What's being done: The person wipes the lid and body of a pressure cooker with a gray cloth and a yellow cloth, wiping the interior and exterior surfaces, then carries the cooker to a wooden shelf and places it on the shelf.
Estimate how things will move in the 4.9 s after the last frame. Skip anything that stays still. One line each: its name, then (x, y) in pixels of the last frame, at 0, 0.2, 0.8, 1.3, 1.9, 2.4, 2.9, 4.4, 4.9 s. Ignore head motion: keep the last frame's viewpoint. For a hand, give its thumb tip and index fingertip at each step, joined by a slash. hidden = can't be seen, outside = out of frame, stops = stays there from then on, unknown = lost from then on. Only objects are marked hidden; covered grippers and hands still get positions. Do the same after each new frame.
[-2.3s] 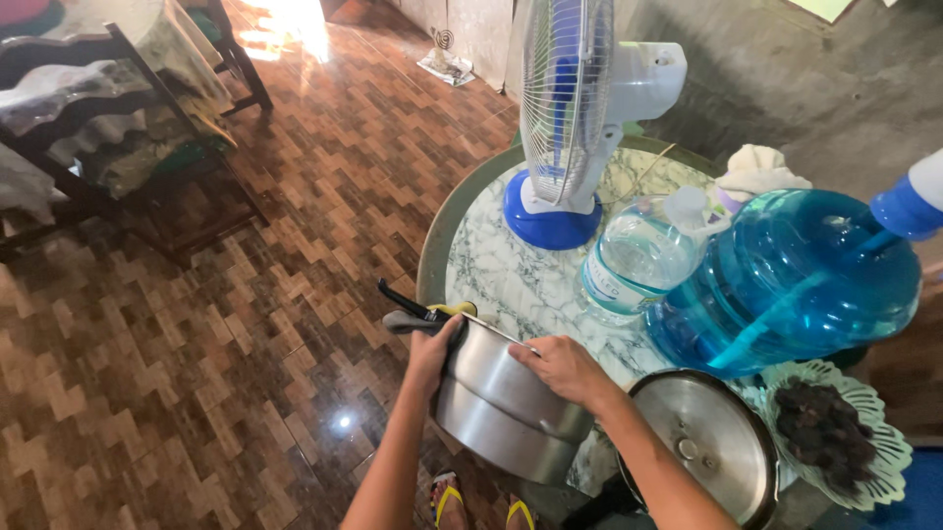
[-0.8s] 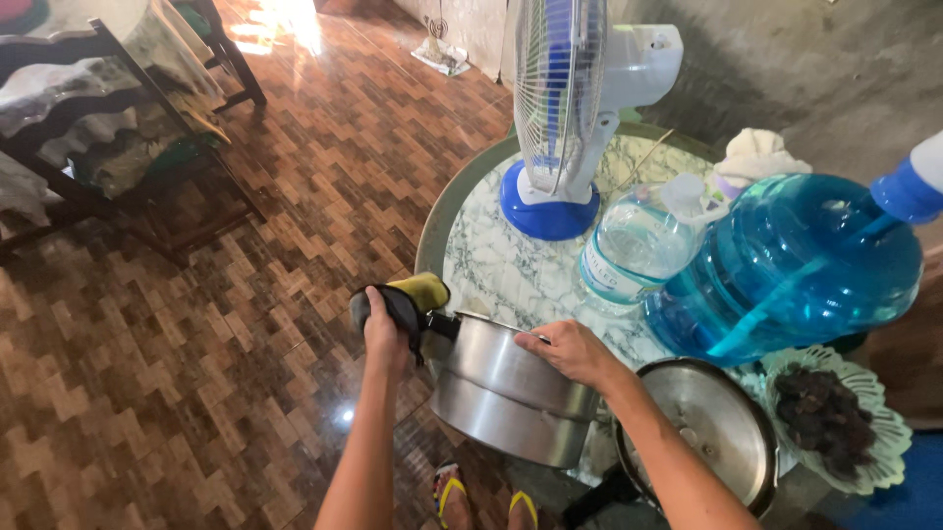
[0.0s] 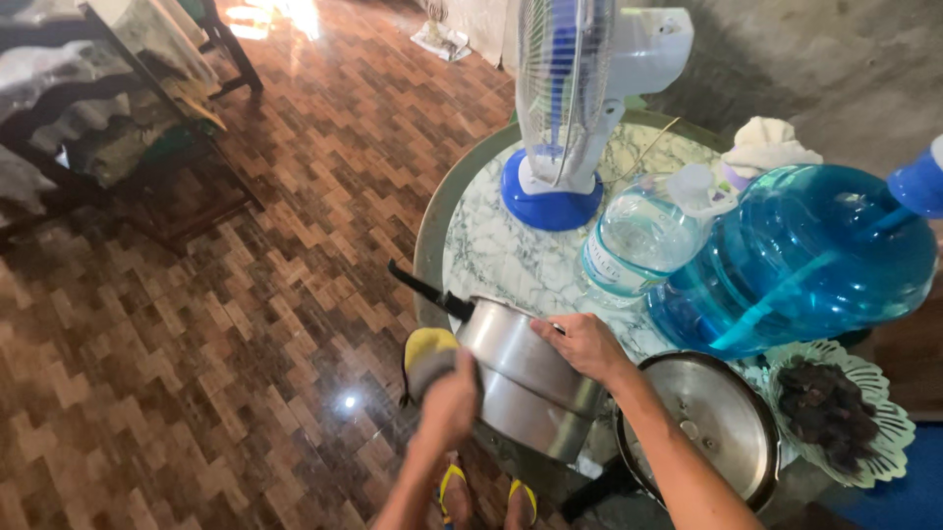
steel pressure cooker pot: (530, 380) (527, 384) (529, 379) (511, 379) (494, 379) (501, 383) (499, 380) (483, 406) (480, 404)
gray and yellow cloth: (435, 365) (429, 368) (476, 361) (512, 376) (519, 359) (520, 374) (517, 377) (479, 365) (498, 372)
left hand: (474, 375)/(465, 370) (445, 349)/(453, 364) (525, 397)/(498, 408) (553, 424)/(539, 404) (547, 407)/(518, 362) (542, 420)/(515, 385) (540, 414)/(494, 377) (522, 400)/(480, 380) (534, 422)/(504, 378)
right hand: (531, 322)/(556, 342) (536, 325)/(547, 333) (526, 314)/(551, 334) (522, 324)/(544, 342) (539, 337)/(547, 345) (543, 336)/(553, 334) (543, 335)/(553, 339) (518, 348)/(537, 359) (530, 357)/(531, 354)

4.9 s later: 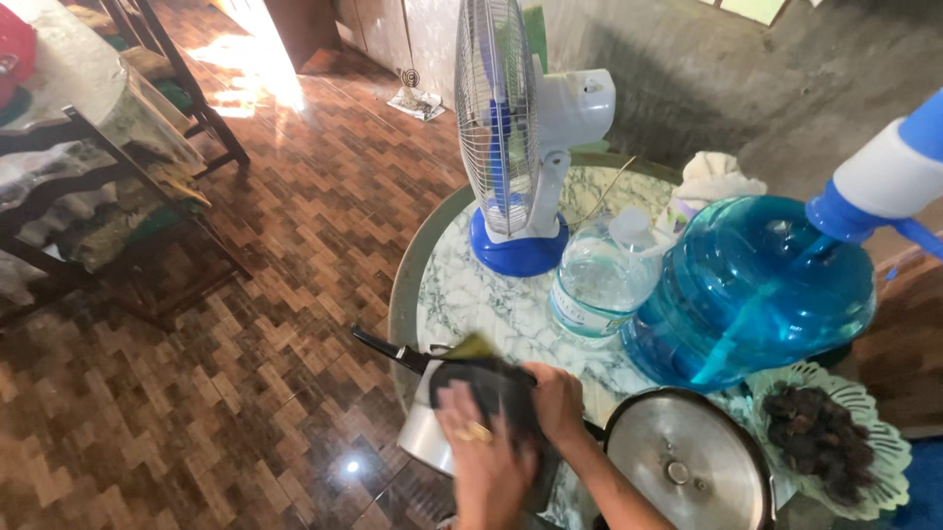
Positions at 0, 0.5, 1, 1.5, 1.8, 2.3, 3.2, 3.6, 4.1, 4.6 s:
steel pressure cooker pot: (474, 424) (481, 421) (469, 427) (471, 415) (472, 400) (476, 390) (475, 394) (479, 388) (467, 389) (494, 407)
gray and yellow cloth: (486, 390) (476, 377) (461, 383) (449, 372) (480, 404) (460, 377) (443, 346) (441, 334) (411, 343) (412, 334)
left hand: (525, 438)/(492, 396) (514, 409)/(469, 385) (498, 411)/(463, 410) (478, 398)/(442, 385) (488, 422)/(457, 386) (485, 393)/(472, 373) (477, 365)/(466, 350) (443, 321)/(447, 320) (422, 331)/(429, 343) (407, 327)/(425, 323)
right hand: (519, 373)/(522, 370) (519, 368)/(530, 373) (492, 362)/(491, 362) (488, 347)/(492, 363) (497, 343)/(499, 358) (492, 328)/(495, 347) (492, 327)/(497, 345) (501, 329)/(502, 334) (501, 334)/(507, 352) (554, 367)/(545, 387)

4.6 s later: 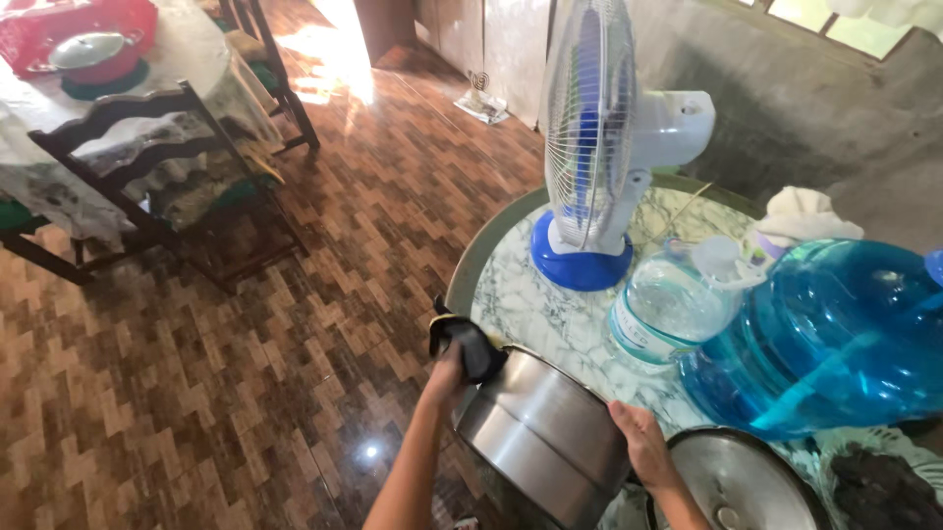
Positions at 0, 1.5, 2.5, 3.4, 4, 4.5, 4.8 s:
steel pressure cooker pot: (545, 434) (536, 420) (550, 396) (539, 386) (526, 400) (520, 420) (542, 431)
gray and yellow cloth: (466, 346) (465, 413) (509, 372) (500, 357) (454, 355) (428, 408) (443, 413)
left hand: (462, 338)/(479, 337) (499, 410)/(496, 358) (521, 373)/(516, 351) (528, 372)/(530, 346) (466, 356)/(470, 335) (444, 394)/(455, 381) (455, 387)/(473, 382)
right hand: (613, 405)/(599, 424) (570, 397)/(568, 404) (590, 393)/(594, 410) (579, 401)/(582, 412) (558, 453)/(575, 455) (548, 519)/(558, 508) outside/(587, 516)

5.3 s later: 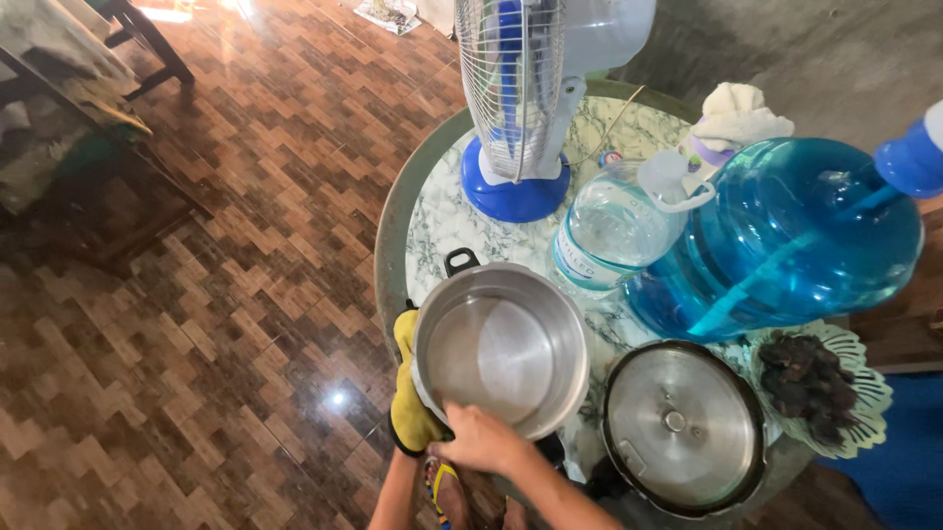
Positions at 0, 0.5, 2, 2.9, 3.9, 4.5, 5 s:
steel pressure cooker pot: (500, 353) (490, 354) (461, 360) (466, 354) (441, 357) stops
gray and yellow cloth: (410, 390) (390, 318) (396, 326) (374, 380) (406, 390) (397, 359) (395, 361)
left hand: (439, 383)/(427, 357) (421, 316)/(419, 292) (399, 311)/(393, 318) (347, 344)/(369, 347) (379, 371)/(396, 363) (392, 338)/(407, 338) (387, 348)/(395, 333)
right hand: (436, 448)/(446, 399) (470, 473)/(443, 425) (426, 440)/(433, 400) (449, 444)/(464, 416) (457, 448)/(448, 405) (454, 446)/(442, 403) (455, 449)/(447, 408)

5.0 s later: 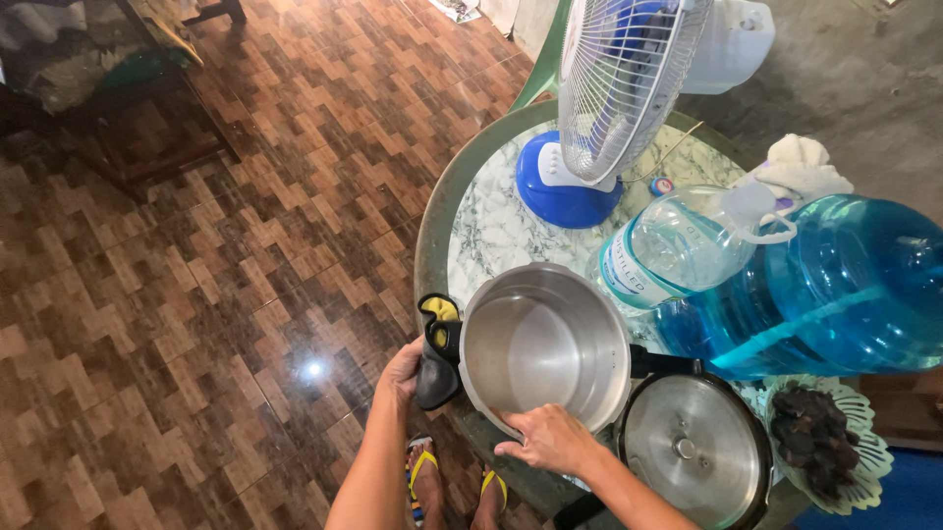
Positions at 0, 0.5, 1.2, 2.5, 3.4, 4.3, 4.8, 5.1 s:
gray and yellow cloth: (438, 353) (439, 363) (462, 362) (544, 417) (616, 438) (499, 389) (378, 384) (364, 388)
pressure cooker lid with black handle: (693, 449) (693, 449) (693, 449) (589, 412) (685, 431) (621, 374) (506, 371) (485, 375)
left hand: (433, 340)/(442, 327) (442, 345)/(450, 336) (454, 348)/(458, 326) (540, 488)/(516, 443) (599, 501)/(574, 447) (535, 473)/(497, 422) (442, 489)/(390, 452) (423, 490)/(376, 456)
right hand: (495, 451)/(490, 409) (498, 453)/(492, 409) (508, 382)/(499, 351) (549, 455)/(550, 433) (644, 465)/(622, 446) (520, 436)/(488, 416) (394, 418)/(377, 413) (386, 421)/(368, 414)

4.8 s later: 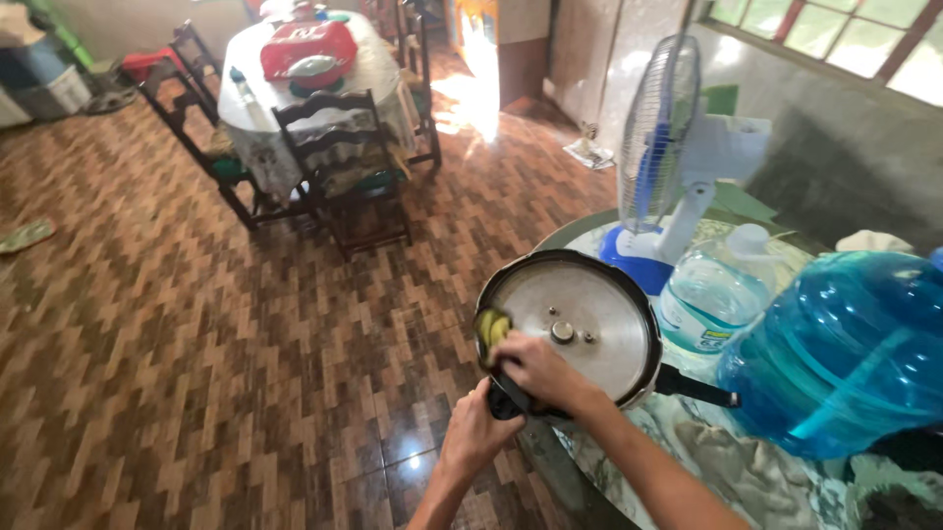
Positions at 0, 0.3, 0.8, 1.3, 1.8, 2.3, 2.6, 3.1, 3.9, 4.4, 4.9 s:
gray and yellow cloth: (498, 342) (490, 344) (540, 322) (546, 352) (525, 348) (653, 353) (610, 293) (550, 227) (614, 263) (638, 314) (552, 364)
pressure cooker lid with black handle: (567, 333) (553, 327) (568, 348) (559, 332) (573, 321) (554, 308) (565, 296) (520, 280) (557, 309) (554, 315) (564, 315)
left hand: (522, 418)/(496, 390) (510, 409)/(488, 385) (516, 428)/(503, 388) (515, 411)/(498, 371) (529, 408)/(509, 376) (524, 395)/(511, 388) (540, 391)/(534, 406) (521, 383)/(520, 428) (532, 410)/(520, 402) (532, 406)/(524, 407) (546, 423)/(532, 402)
right hand: (503, 363)/(494, 359) (498, 366)/(489, 360) (533, 290)/(526, 275) (573, 385)/(547, 371) (546, 384)/(531, 367) (686, 347)/(688, 330) (588, 329)/(595, 299) (540, 265)/(551, 248) (618, 210)/(620, 220) (613, 323)/(635, 302) (564, 374)/(547, 360)

